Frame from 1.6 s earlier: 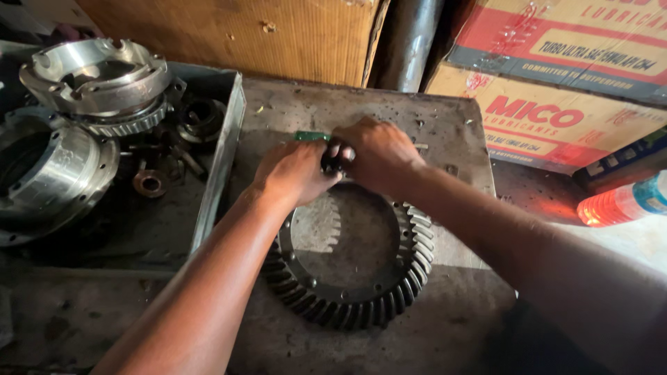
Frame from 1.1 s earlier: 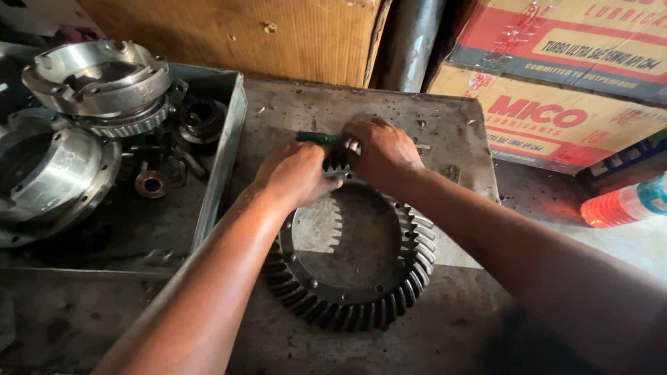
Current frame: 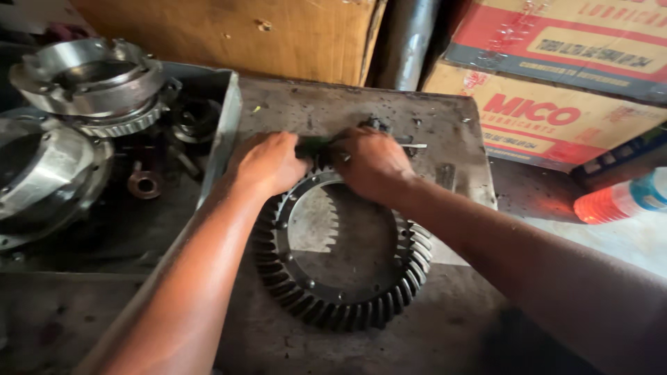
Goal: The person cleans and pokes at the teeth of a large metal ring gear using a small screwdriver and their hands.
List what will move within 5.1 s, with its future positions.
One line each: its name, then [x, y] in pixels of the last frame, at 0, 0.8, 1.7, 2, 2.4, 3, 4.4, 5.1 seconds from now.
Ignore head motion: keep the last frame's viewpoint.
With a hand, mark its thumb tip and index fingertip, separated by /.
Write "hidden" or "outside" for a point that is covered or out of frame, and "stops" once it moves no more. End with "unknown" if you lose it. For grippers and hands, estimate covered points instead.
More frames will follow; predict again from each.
dark greasy rag: [318, 151] [321, 151] [337, 155] [336, 153] [339, 155] [351, 156] stops
left hand: [306, 162]/[297, 145] [310, 163]/[295, 150] [328, 169]/[319, 156] [329, 165]/[320, 149] [321, 165]/[323, 156] [368, 184]/[342, 159] [362, 173]/[332, 167] [355, 170]/[331, 154]
right hand: [334, 156]/[332, 148] [335, 156]/[334, 145] [353, 129]/[348, 111] [347, 143]/[347, 114] [343, 150]/[339, 126] [341, 148]/[342, 127] [344, 150]/[343, 130] [345, 150]/[344, 132]

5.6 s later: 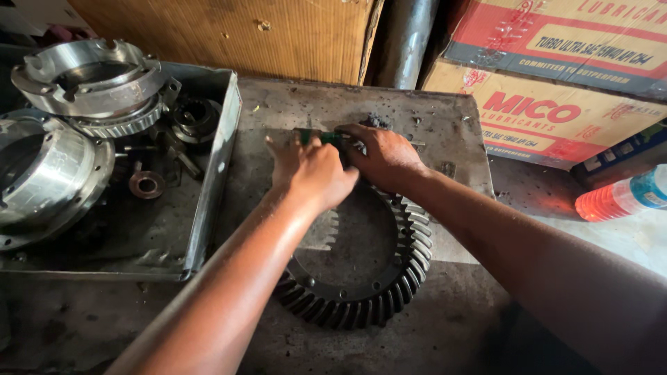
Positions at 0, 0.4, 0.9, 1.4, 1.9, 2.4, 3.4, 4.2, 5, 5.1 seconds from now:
dark greasy rag: [347, 152] [347, 154] [343, 152] [332, 150] [330, 147] [333, 150] [337, 148] [351, 139] [347, 142] [339, 149]
left hand: [356, 176]/[330, 156] [342, 185]/[327, 165] [330, 171]/[323, 163] [316, 156]/[316, 150] [333, 146]/[315, 140] [328, 164]/[313, 154] [340, 166]/[317, 149] [336, 174]/[319, 154] stops
right hand: [343, 148]/[342, 131] [344, 148]/[340, 130] [348, 152]/[340, 137] [341, 155]/[334, 138] [336, 151]/[336, 138] [335, 158]/[343, 145] [344, 151]/[346, 144] [344, 151]/[352, 143] [341, 154]/[344, 144] [345, 156]/[349, 152]

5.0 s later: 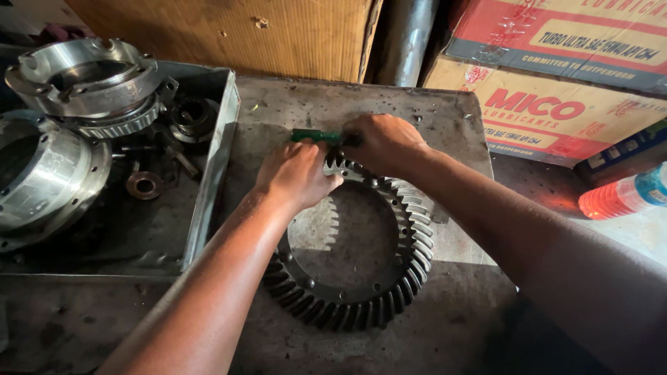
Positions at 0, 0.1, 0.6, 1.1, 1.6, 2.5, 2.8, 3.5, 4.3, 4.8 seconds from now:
dark greasy rag: [347, 142] [339, 149] [342, 154] [341, 149] [361, 138] [362, 134] [363, 133] [352, 139] [350, 153] [342, 154]
left hand: [338, 178]/[322, 157] [337, 178]/[321, 158] [339, 181]/[323, 155] [344, 172]/[331, 141] [347, 172]/[329, 154] [365, 179]/[333, 163] [357, 183]/[327, 174] [354, 178]/[323, 169] [345, 158]/[335, 158] [340, 153]/[331, 147]
right hand: [341, 154]/[344, 144] [345, 156]/[349, 152] [346, 169]/[345, 158] [346, 162]/[353, 148] [352, 152]/[356, 141] [362, 152]/[365, 138] [364, 152]/[365, 136] [347, 151]/[351, 142] [356, 157]/[358, 142] [347, 156]/[345, 138]

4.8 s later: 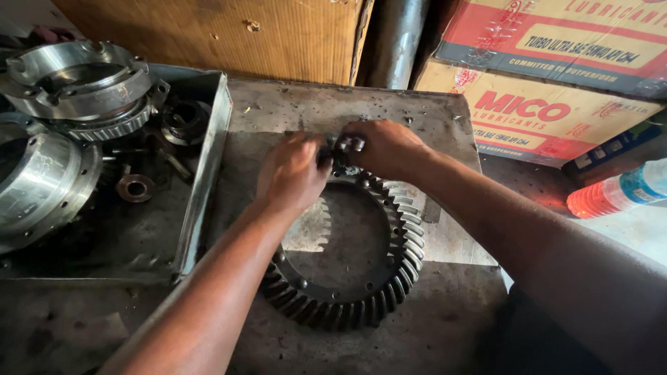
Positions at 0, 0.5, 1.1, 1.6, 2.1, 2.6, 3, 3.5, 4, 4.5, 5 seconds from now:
large metal ring gear: [339, 243] [339, 243] [339, 243] [338, 242] [338, 229] [350, 235] stops
dark greasy rag: [336, 155] [331, 154] [341, 164] [363, 140] [360, 120] [338, 142] [325, 144] [320, 148] [327, 153] [331, 151] [332, 118]
left hand: [333, 154]/[325, 149] [329, 161]/[317, 150] [326, 168]/[316, 157] [343, 188]/[334, 149] [328, 177]/[307, 152] [319, 172]/[292, 163] [316, 151]/[307, 152] [294, 145]/[297, 140] [300, 158]/[299, 158] [306, 153]/[303, 151] [339, 132]/[317, 110]
right hand: [341, 157]/[338, 140] [338, 155]/[342, 140] [350, 171]/[348, 152] [368, 139]/[372, 138] [367, 117]/[376, 107] [346, 152]/[339, 133] [333, 155]/[324, 143] [336, 155]/[332, 145] [348, 151]/[344, 147] [335, 163]/[351, 147] [333, 94]/[323, 84]

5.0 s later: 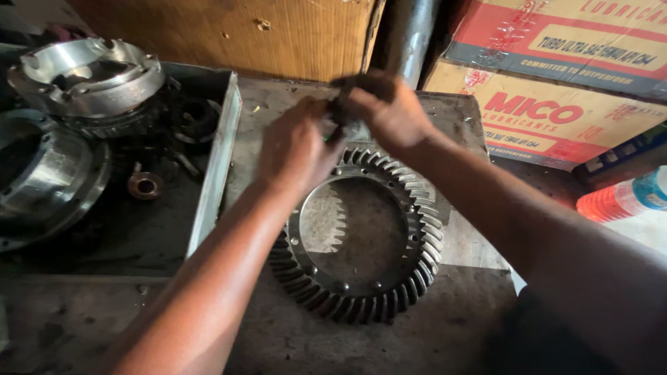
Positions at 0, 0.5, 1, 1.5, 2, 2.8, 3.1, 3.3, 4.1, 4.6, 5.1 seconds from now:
dark greasy rag: [342, 118] [375, 128] [341, 151] [344, 151] [346, 147] [346, 124] [354, 130] [354, 131] [351, 133] [344, 140] [340, 142]
left hand: [349, 132]/[327, 110] [348, 137]/[332, 138] [340, 160]/[326, 158] [341, 163]/[327, 163] [342, 161]/[325, 161] [350, 180]/[341, 152] [358, 175]/[337, 172] [358, 175]/[336, 171] [342, 157]/[330, 155] [347, 157]/[334, 156] [346, 167]/[333, 159]
right hand: [344, 94]/[333, 84] [395, 50]/[405, 51] [350, 151]/[353, 142] [348, 151]/[349, 142] [347, 150]/[356, 134] [351, 131]/[355, 118] [354, 146]/[354, 137] [352, 144]/[353, 137] [352, 149]/[352, 141] [344, 155]/[339, 133] [342, 156]/[337, 135]

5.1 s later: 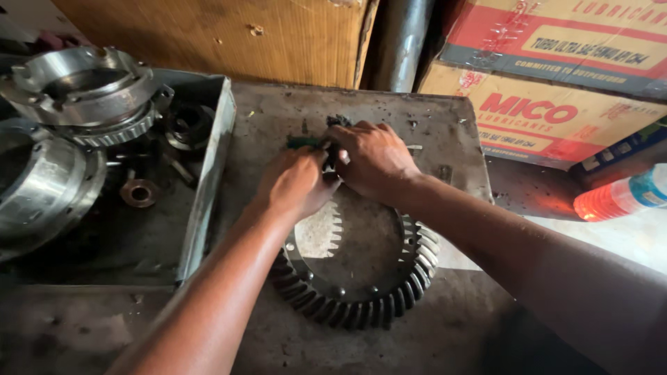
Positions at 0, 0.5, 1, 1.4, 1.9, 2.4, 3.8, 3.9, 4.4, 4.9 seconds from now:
large metal ring gear: [353, 242] [352, 237] [352, 238] [352, 237] [355, 238] [354, 238] [357, 228] [350, 233] [355, 235] [354, 238]
dark greasy rag: [333, 144] [342, 133] [344, 136] [344, 136] [347, 137] [344, 137] [362, 143] [357, 145] [359, 144] [356, 148]
left hand: [340, 169]/[327, 161] [336, 172]/[324, 161] [343, 169]/[332, 159] [345, 166]/[326, 155] [342, 172]/[329, 160] [344, 177]/[330, 159] [353, 178]/[336, 143] [353, 188]/[337, 148] [349, 186]/[333, 154] [348, 189]/[334, 155]
right hand: [336, 158]/[330, 137] [348, 142]/[354, 133] [354, 150]/[353, 140] [353, 155]/[355, 146] [350, 154]/[350, 144] [349, 155]/[350, 145] [379, 154]/[378, 146] [376, 157]/[377, 147] [373, 160]/[373, 153] [360, 160]/[364, 151]

